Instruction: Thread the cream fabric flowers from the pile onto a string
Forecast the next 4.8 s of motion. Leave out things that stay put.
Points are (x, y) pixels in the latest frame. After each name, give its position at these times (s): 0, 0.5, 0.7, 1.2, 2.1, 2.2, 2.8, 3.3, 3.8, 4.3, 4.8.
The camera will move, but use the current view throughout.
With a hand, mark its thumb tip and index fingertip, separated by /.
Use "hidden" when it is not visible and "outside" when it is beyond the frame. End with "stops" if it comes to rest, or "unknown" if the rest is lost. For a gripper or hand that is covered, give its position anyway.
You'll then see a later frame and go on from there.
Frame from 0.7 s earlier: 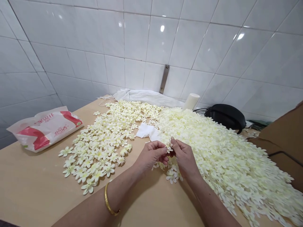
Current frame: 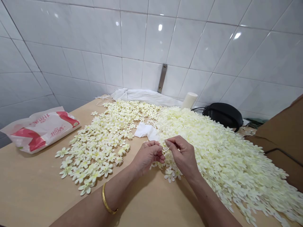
small cream fabric flower: (165, 146) (178, 142) (175, 142) (164, 144) (161, 144) (162, 144) (172, 146) (166, 145) (161, 143) (164, 145) (165, 149)
left hand: (164, 149)/(161, 148) (164, 147)/(160, 148) (164, 147)/(160, 148) (161, 146)/(159, 144) (158, 145)/(156, 142) (158, 144)/(156, 141) (158, 144)/(155, 142) (157, 144)/(155, 143) (161, 146)/(159, 146) (166, 144)/(162, 148) (167, 144)/(163, 154)
right hand: (167, 142)/(166, 145) (177, 133)/(178, 144) (175, 134)/(177, 146) (169, 141)/(169, 140) (164, 142)/(166, 149) (165, 142)/(168, 149) (175, 135)/(177, 148) (180, 134)/(190, 150) (161, 146)/(161, 146) (165, 141)/(165, 149) (165, 143)/(169, 148)

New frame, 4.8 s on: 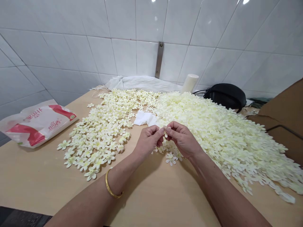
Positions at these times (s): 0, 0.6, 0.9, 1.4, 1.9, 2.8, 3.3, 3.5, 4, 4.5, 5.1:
small cream fabric flower: (165, 133) (168, 129) (169, 128) (165, 131) (167, 133) (167, 131) (164, 130) (163, 126) (172, 125) (162, 132) (164, 129)
left hand: (167, 128)/(163, 138) (166, 130)/(162, 135) (165, 130)/(159, 133) (167, 134)/(165, 135) (168, 133)/(163, 134) (168, 128)/(166, 133) (165, 128)/(162, 132) (162, 127)/(160, 132) (154, 125)/(153, 128) (160, 127)/(161, 134) (166, 128)/(164, 133)
right hand: (164, 127)/(169, 132) (168, 123)/(172, 135) (170, 123)/(171, 132) (164, 129)/(166, 133) (167, 124)/(170, 136) (167, 124)/(171, 134) (166, 126)/(168, 133) (168, 130)/(161, 120) (175, 122)/(172, 125) (162, 129)/(165, 136) (166, 125)/(169, 135)

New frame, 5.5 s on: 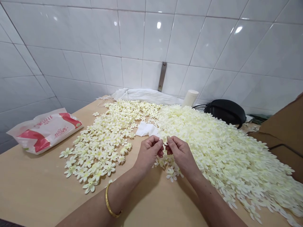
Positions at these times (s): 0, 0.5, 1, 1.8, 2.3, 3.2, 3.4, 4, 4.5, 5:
small cream fabric flower: (165, 143) (171, 142) (167, 143) (163, 142) (164, 143) (170, 145) (167, 144) stops
left hand: (166, 141)/(162, 146) (165, 139)/(163, 144) (165, 141)/(163, 143) (162, 140)/(158, 142) (166, 141)/(161, 147) (172, 143)/(167, 148) (169, 143)/(164, 148) (169, 144)/(164, 144) (165, 135)/(162, 146) (166, 142)/(164, 145)
right hand: (167, 139)/(168, 149) (171, 136)/(175, 145) (170, 137)/(173, 146) (168, 146)/(161, 138) (165, 142)/(171, 150) (169, 136)/(172, 150) (167, 138)/(170, 149) (168, 139)/(171, 148) (170, 138)/(169, 143) (170, 137)/(167, 144)

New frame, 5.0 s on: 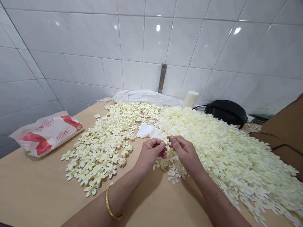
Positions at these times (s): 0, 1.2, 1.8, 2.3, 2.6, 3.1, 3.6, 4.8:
small cream fabric flower: (167, 144) (170, 143) (170, 144) (169, 145) (174, 139) (168, 144) (179, 137) (167, 143)
right hand: (171, 138)/(169, 145) (166, 142)/(170, 148) (170, 139)/(171, 151) (169, 139)/(169, 152) (177, 136)/(175, 138) (170, 142)/(169, 145) (176, 137)/(176, 136) (173, 142)/(170, 148)

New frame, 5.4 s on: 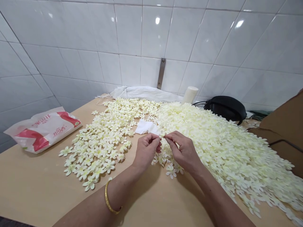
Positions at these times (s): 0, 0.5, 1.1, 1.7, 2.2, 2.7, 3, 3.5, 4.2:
small cream fabric flower: (162, 137) (166, 138) (171, 135) (181, 142) (182, 142) (175, 140) (176, 141) (183, 140) (174, 142)
left hand: (162, 138)/(161, 143) (163, 141)/(163, 146) (170, 139)/(169, 144) (182, 138)/(178, 140) (184, 143)/(181, 142) (175, 141)/(173, 140) (177, 140)/(174, 142) (173, 137)/(169, 130) (175, 133)/(175, 141)
right hand: (168, 139)/(161, 140) (164, 139)/(162, 142) (172, 131)/(174, 143) (183, 138)/(182, 144) (180, 136)/(184, 146) (177, 139)/(177, 143) (178, 138)/(177, 145) (183, 133)/(188, 144) (190, 131)/(191, 133)

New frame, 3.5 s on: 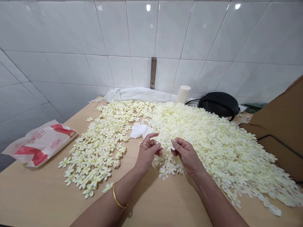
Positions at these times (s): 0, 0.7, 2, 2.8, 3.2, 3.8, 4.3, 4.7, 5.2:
small cream fabric flower: (172, 146) (163, 149) (166, 145) (166, 148) (165, 149) (171, 154) (166, 144) (162, 146) (165, 146)
left hand: (162, 143)/(159, 136) (163, 141)/(164, 147) (168, 150)/(167, 159) (137, 144)/(135, 147) (167, 147)/(164, 148) (173, 154)/(165, 164) (160, 140)/(161, 150) (163, 147)/(161, 149) (165, 146)/(163, 148)
right hand: (171, 140)/(176, 149) (178, 137)/(180, 138) (169, 146)/(171, 148) (170, 148)/(168, 149) (168, 146)/(166, 150) (167, 146)/(171, 153) (168, 146)/(166, 144) (165, 145)/(163, 142) (167, 145)/(169, 150)

